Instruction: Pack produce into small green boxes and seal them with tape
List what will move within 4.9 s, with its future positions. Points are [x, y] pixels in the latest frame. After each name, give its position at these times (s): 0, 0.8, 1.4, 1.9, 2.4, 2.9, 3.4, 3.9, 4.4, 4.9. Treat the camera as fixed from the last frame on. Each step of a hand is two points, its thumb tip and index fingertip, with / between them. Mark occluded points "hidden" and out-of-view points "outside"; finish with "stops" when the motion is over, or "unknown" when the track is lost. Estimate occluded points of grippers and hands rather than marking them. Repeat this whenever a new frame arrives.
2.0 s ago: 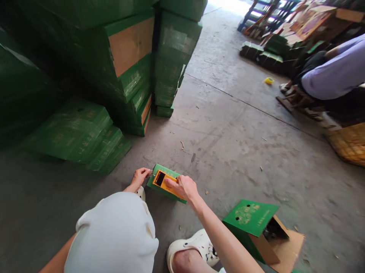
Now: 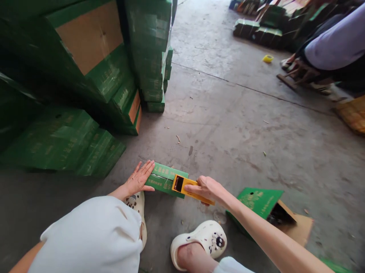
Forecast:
yellow tape dispenser: [191, 189] [199, 195] [216, 203] [211, 201] [223, 209] [240, 220] [200, 196] [206, 196] [212, 185] [213, 206]
small green produce box: [165, 180] [170, 183] [170, 184] [170, 184] [171, 186] [170, 185] [170, 186] [170, 186] [175, 185] [183, 197]
left hand: [155, 189]/[155, 166] [172, 196]/[178, 173] [170, 196]/[178, 173] [170, 198]/[178, 174] [170, 180]/[181, 175] [187, 180]/[185, 178] [187, 181]/[185, 178] [170, 202]/[181, 178] [177, 199]/[176, 175] [190, 185]/[187, 189]
right hand: [184, 187]/[199, 195] [191, 194]/[206, 200] [210, 197]/[226, 208] [204, 197]/[216, 203] unknown

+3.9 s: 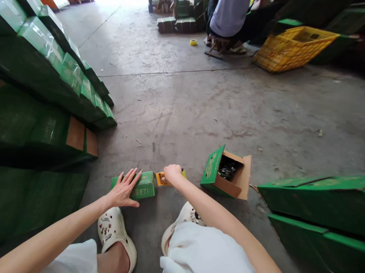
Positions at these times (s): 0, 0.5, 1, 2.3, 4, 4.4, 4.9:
yellow tape dispenser: [168, 178] [168, 166] [158, 184] [168, 183] [155, 186] [177, 181] [171, 184]
small green produce box: [133, 187] [139, 183] [137, 190] [142, 189] [126, 189] [146, 185] [144, 187]
left hand: [139, 201]/[142, 174] [145, 194]/[136, 174] [138, 176]/[142, 181] [130, 180]/[128, 177] [119, 189]/[113, 180] [136, 185]/[142, 179] [136, 186]/[133, 179]
right hand: [164, 181]/[166, 175] [167, 168]/[173, 167] [155, 186]/[167, 187] [162, 185]/[174, 184] [151, 189]/[163, 188] [171, 182]/[185, 183] [165, 185]/[178, 184]

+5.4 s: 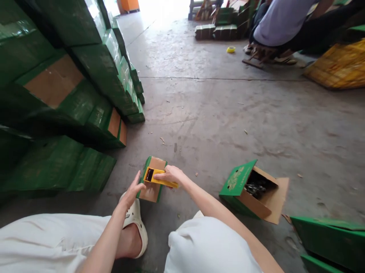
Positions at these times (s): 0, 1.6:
yellow tape dispenser: [160, 177] [180, 203]
left hand: [146, 183]/[139, 171] [152, 185]/[146, 166]
right hand: [153, 178]/[164, 180] [179, 201]/[186, 209]

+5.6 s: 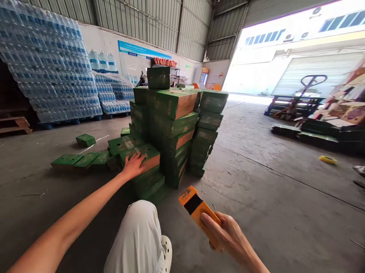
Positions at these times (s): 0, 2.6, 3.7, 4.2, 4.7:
yellow tape dispenser: hidden outside outside outside [246, 268]
small green produce box: [140, 160] hidden [164, 170] stops
left hand: [144, 166]/[145, 156] [205, 249]/[200, 234] [205, 222]/[197, 225] [202, 240]/[196, 229] [202, 238]/[196, 228]

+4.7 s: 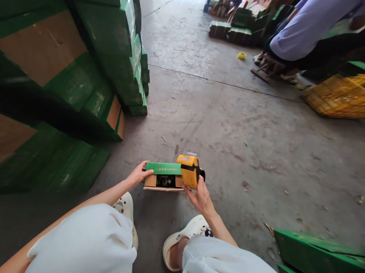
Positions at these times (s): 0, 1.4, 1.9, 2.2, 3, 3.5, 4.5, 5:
yellow tape dispenser: [190, 170] [168, 155] [172, 159] [174, 164] [173, 166] [173, 174] [164, 180] [165, 178]
small green produce box: [164, 176] [165, 175] [169, 179] [169, 182] [168, 186] [167, 184] [162, 186] [162, 186]
left hand: [154, 171]/[150, 163] [159, 178]/[157, 161] [163, 188]/[163, 162] [161, 183]/[164, 167] [161, 197]/[167, 173] [160, 196]/[165, 176] [153, 167]/[153, 169] [143, 165]/[143, 164]
right hand: [183, 188]/[194, 174] [168, 172]/[173, 156] [171, 167]/[176, 161] [170, 181]/[179, 164] [171, 173]/[178, 170] [174, 174]/[176, 176] [162, 179]/[166, 181] [162, 176]/[167, 184]

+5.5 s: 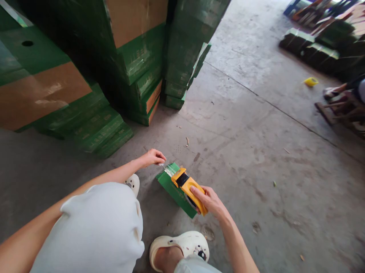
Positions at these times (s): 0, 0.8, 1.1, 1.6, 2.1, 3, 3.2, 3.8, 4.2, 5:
yellow tape dispenser: [189, 190] [181, 190] [182, 189] [182, 190] [183, 191] [200, 212] [201, 213] [218, 234] [216, 231] [206, 225]
small green produce box: [177, 191] [177, 191] [178, 191] [183, 194] [186, 195] [185, 196] [187, 198] [187, 194] [187, 195] [174, 193]
left hand: [165, 163]/[165, 161] [166, 167]/[164, 165] [163, 170]/[160, 159] [165, 195]/[174, 165] [168, 194]/[173, 161] [168, 193]/[181, 170] [170, 206]/[191, 182] [173, 199]/[192, 183] [171, 200]/[191, 183] [167, 204]/[188, 188]
right hand: [190, 187]/[190, 197] [179, 186]/[185, 196] [180, 184]/[185, 195] unknown

